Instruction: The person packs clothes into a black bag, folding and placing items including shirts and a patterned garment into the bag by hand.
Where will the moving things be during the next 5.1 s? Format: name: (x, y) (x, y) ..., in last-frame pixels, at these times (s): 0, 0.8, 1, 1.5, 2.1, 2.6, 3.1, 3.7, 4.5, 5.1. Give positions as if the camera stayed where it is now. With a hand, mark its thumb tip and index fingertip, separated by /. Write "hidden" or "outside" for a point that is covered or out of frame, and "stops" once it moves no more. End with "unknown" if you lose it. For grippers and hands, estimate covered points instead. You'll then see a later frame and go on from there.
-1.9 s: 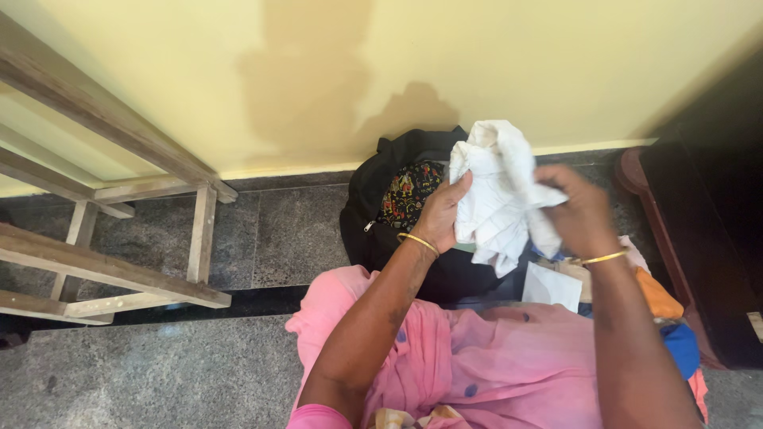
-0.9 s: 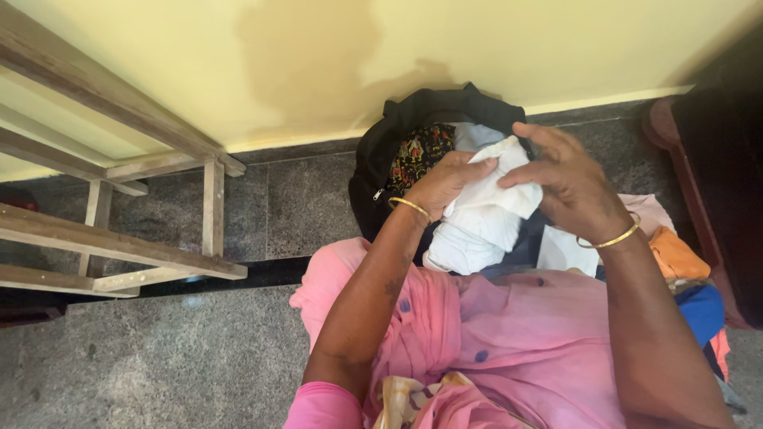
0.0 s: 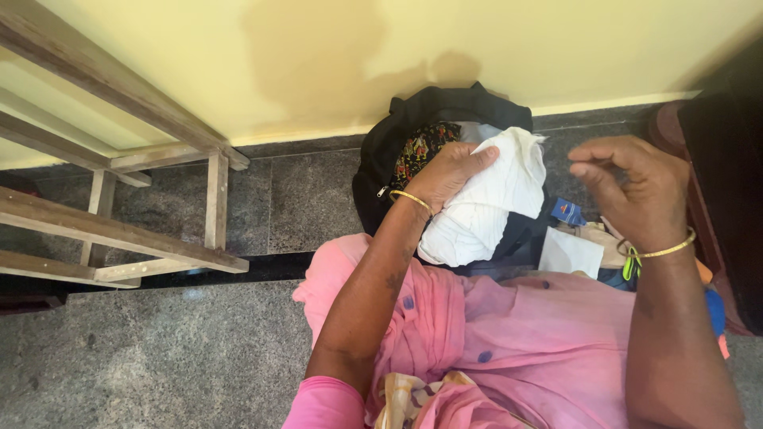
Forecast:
white crumpled garment: (489, 200) (484, 208) (484, 207) (480, 194) (488, 198) (515, 208) (517, 214) (517, 210) (565, 161) (576, 162)
left hand: (494, 152)/(506, 166) (499, 154)/(511, 169) (499, 156)/(508, 172) (480, 136)/(499, 145) (489, 143)/(508, 155) (500, 153)/(525, 167) (515, 170)/(517, 174) (520, 181)/(519, 173) (490, 157)/(474, 121) (486, 177)/(480, 100)
right hand: (567, 167)/(580, 160) (539, 205)/(520, 179) (537, 197)/(521, 179) (522, 208)/(496, 196) (528, 191)/(515, 184) (563, 154)/(556, 137) (557, 155)/(557, 132) (550, 176)/(547, 157) (645, 138)/(659, 137) (660, 129)/(680, 123)

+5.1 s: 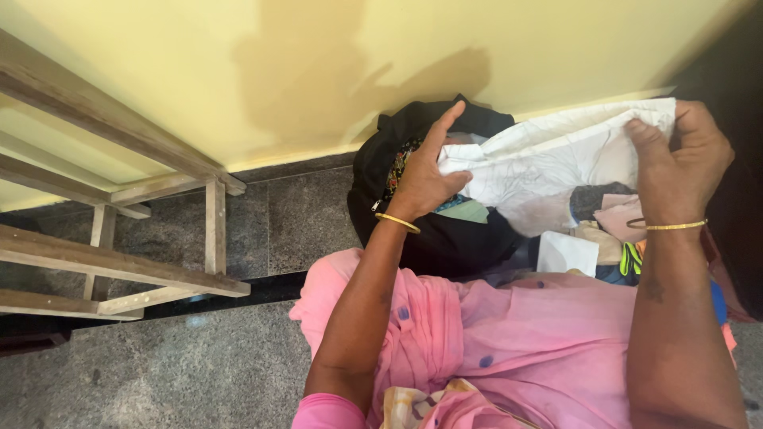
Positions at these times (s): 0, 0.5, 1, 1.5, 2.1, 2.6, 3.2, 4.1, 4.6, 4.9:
white crumpled garment: (554, 157) (536, 159) (501, 164) (481, 165) (502, 161) (525, 184) (510, 222) (497, 204) (484, 196) (486, 196)
left hand: (470, 178)/(458, 104) (443, 136)/(443, 124) (433, 133)/(439, 130) (451, 138)/(448, 133) (480, 163)/(473, 119) (500, 178)/(503, 155) (484, 184)/(496, 156) (490, 183)/(499, 159) (461, 176)/(463, 161) (464, 176)/(469, 161)
right hand: (632, 120)/(651, 113) (622, 137)/(627, 130) (580, 133)/(591, 129) (465, 188)/(468, 158) (525, 177)/(563, 103) (527, 159)/(524, 138) (559, 201)/(541, 187) (506, 164)/(508, 127) (504, 172)/(511, 115) (501, 175)/(515, 113)

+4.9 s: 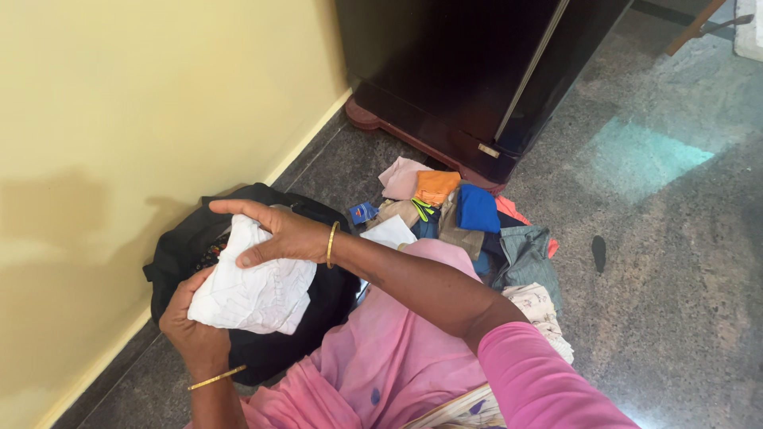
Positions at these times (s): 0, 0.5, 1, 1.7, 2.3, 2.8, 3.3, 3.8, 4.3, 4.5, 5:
white crumpled garment: (254, 284) (237, 284) (221, 291) (220, 306) (245, 262) (206, 270) (216, 240) (270, 199) (241, 238) (278, 231) (286, 227)
left hand: (225, 283)/(216, 269) (205, 282)/(197, 268) (218, 274)/(206, 254) (215, 276)/(202, 267) (238, 262)/(252, 239) (227, 262)/(214, 242) (226, 256)/(209, 241) (180, 274)/(175, 260) (180, 263)/(176, 251) (186, 266)/(184, 256) (197, 261)/(192, 250)
right hand: (239, 269)/(211, 207) (235, 270)/(206, 203) (255, 255)/(227, 175) (269, 268)/(234, 211) (249, 209)/(234, 194) (244, 211)/(229, 213) (260, 222)/(237, 187) (287, 187)/(282, 164) (265, 233)/(261, 222) (295, 226)/(298, 216) (307, 207)/(306, 203)

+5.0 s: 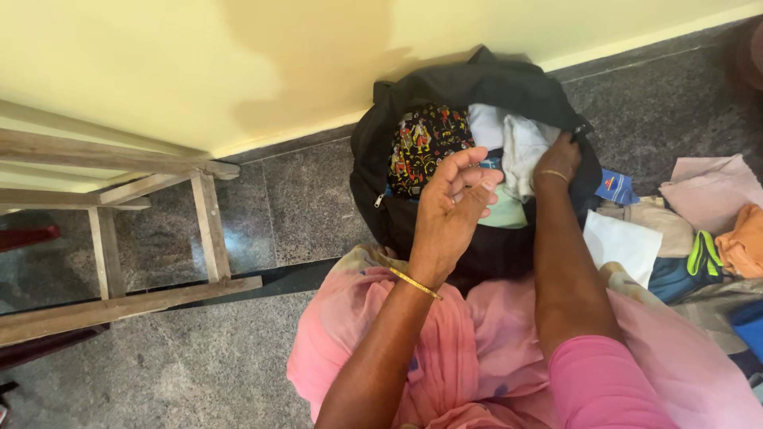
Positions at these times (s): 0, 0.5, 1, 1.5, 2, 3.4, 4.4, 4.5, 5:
white crumpled garment: (527, 153) (532, 150) (530, 147) (532, 142) (536, 185) stops
left hand: (490, 181)/(484, 154) (497, 185)/(490, 152) (502, 186)/(495, 154) (503, 187)/(497, 152) (461, 189)/(460, 161) (438, 199)/(441, 185) (502, 256)/(505, 226) (505, 259)/(507, 225) (513, 259)/(518, 228)
right hand: (559, 143)/(563, 137) (484, 155)/(506, 129) (487, 171)/(503, 135) (489, 166)/(505, 137) (454, 169)/(457, 135) (508, 257)/(505, 215) (554, 279)/(567, 219) (572, 275)/(585, 217) (572, 285)/(583, 263)

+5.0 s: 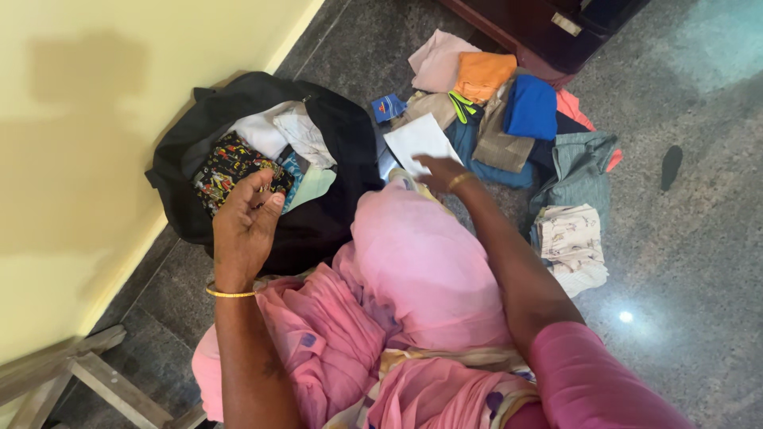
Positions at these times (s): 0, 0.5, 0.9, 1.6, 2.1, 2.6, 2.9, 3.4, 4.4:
left hand: (280, 196)/(270, 173) (289, 195)/(277, 168) (274, 204)/(265, 178) (286, 210)/(276, 183) (292, 210)/(281, 183) (292, 211)/(277, 183) (293, 212)/(279, 183) (281, 238)/(265, 207) (291, 236)/(279, 203)
right hand: (417, 180)/(415, 159) (479, 183)/(478, 180) (496, 167)/(486, 171) (496, 158)/(491, 159) (508, 149)/(497, 150) (508, 146)/(508, 147) (508, 147)/(506, 148) (485, 166)/(480, 175) (488, 155)/(477, 156)

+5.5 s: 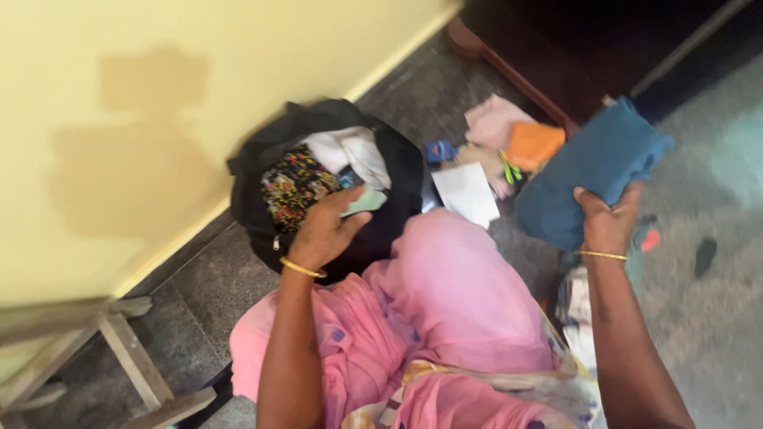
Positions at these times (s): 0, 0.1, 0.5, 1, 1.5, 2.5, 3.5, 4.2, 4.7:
teal folded garment: (590, 173) (552, 127) (279, 169) (282, 180) (306, 158) (300, 156) (290, 153) (290, 159) (276, 161)
left hand: (366, 217)/(362, 189) (363, 214)/(359, 191) (273, 185)/(301, 153) (253, 187)/(282, 145) (299, 168)/(309, 152) (323, 172)/(318, 150) (256, 178)/(281, 147) (237, 194)/(242, 171) (225, 196)/(246, 158)
right hand: (579, 190)/(615, 161) (539, 164)/(573, 123) (305, 249)/(282, 206) (298, 200)/(276, 150) (327, 158)/(322, 133) (320, 159)/(312, 130) (331, 194)/(310, 129) (355, 139)/(360, 123) (339, 136)/(348, 116)

